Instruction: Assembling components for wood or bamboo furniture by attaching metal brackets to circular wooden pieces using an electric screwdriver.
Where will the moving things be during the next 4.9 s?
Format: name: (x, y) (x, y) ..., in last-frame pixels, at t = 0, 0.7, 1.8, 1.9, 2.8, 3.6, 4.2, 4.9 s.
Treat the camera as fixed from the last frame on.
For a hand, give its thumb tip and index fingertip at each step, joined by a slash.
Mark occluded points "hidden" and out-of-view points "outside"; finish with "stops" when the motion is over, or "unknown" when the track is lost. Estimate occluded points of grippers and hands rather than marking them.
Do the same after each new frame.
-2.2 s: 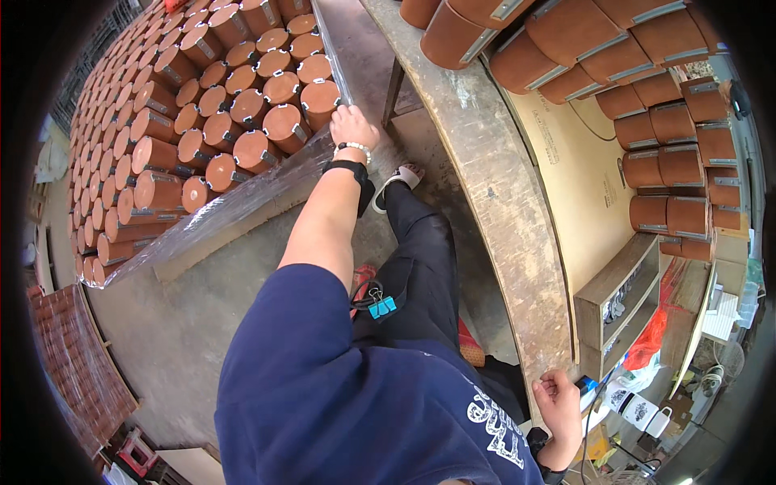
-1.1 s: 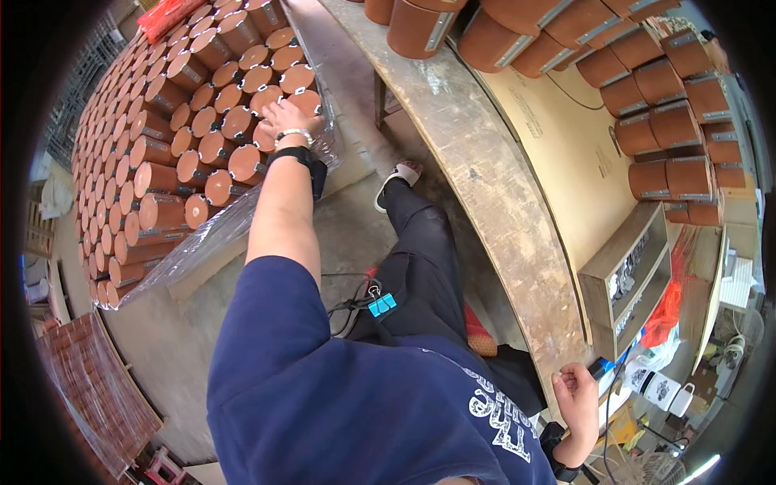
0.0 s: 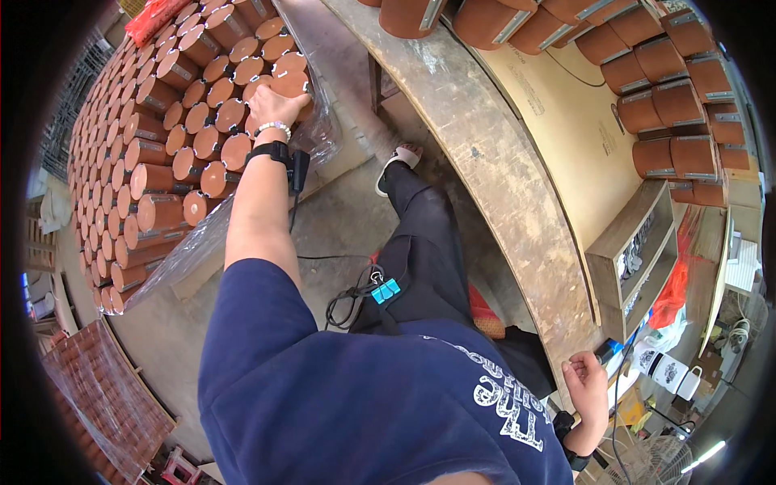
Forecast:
round brown wooden block with metal brackets: (291, 91) (398, 26) (596, 347) stops
blue electric screwdriver: (612, 349) (612, 349) (612, 349) (612, 349) (612, 349) (612, 349) (612, 349) (617, 325)
left hand: (307, 98)/(269, 93) (330, 38)/outside (538, 276)/(549, 261) (535, 265)/(540, 253) (540, 255)/(531, 257) (545, 254)/(533, 255) (546, 256)/(534, 258) (566, 351)/(603, 311)
right hand: (565, 368)/(572, 361) (581, 374)/(589, 371) (585, 358)/(583, 363) (585, 358)/(582, 364) (583, 357)/(580, 364) (585, 353)/(581, 359) (584, 355)/(581, 361) (610, 311)/(623, 319)

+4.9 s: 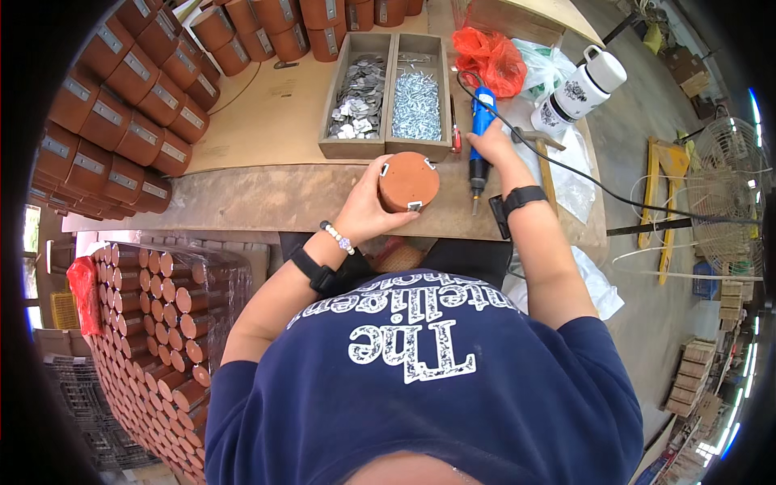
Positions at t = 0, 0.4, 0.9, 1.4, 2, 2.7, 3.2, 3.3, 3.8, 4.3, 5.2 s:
blue electric screwdriver: (481, 133) (536, 126) (654, 188) (657, 196) (580, 198) (564, 203) (570, 201) (571, 201) (607, 211) hidden hidden
small silver screw: hidden hidden hidden hidden (390, 192) (412, 206) (421, 207) (424, 206) (444, 192) hidden hidden
left hand: (414, 214)/(395, 158) (400, 151)/(391, 105) (400, 129)/(404, 125) (415, 109)/(415, 107) (382, 188)/(385, 187) (398, 208)/(406, 201) (414, 208)/(419, 209) (415, 206)/(421, 208) (358, 93)/(356, 87) (358, 102)/(352, 92) (406, 158)/(400, 152)
right hand: (466, 134)/(496, 121) (523, 141)/(541, 112) (638, 190)/(639, 137) (656, 198)/(658, 136) (618, 200)/(628, 143) (591, 213)/(605, 139) (596, 218)/(617, 137) (599, 218)/(620, 138) (644, 224)/(657, 160) unknown

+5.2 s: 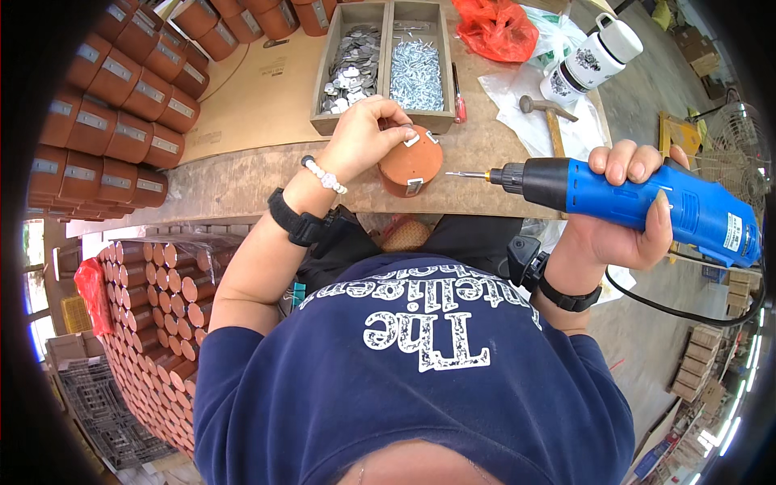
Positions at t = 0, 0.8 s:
left hand: (408, 133)/(402, 126) (408, 188)/(414, 182)

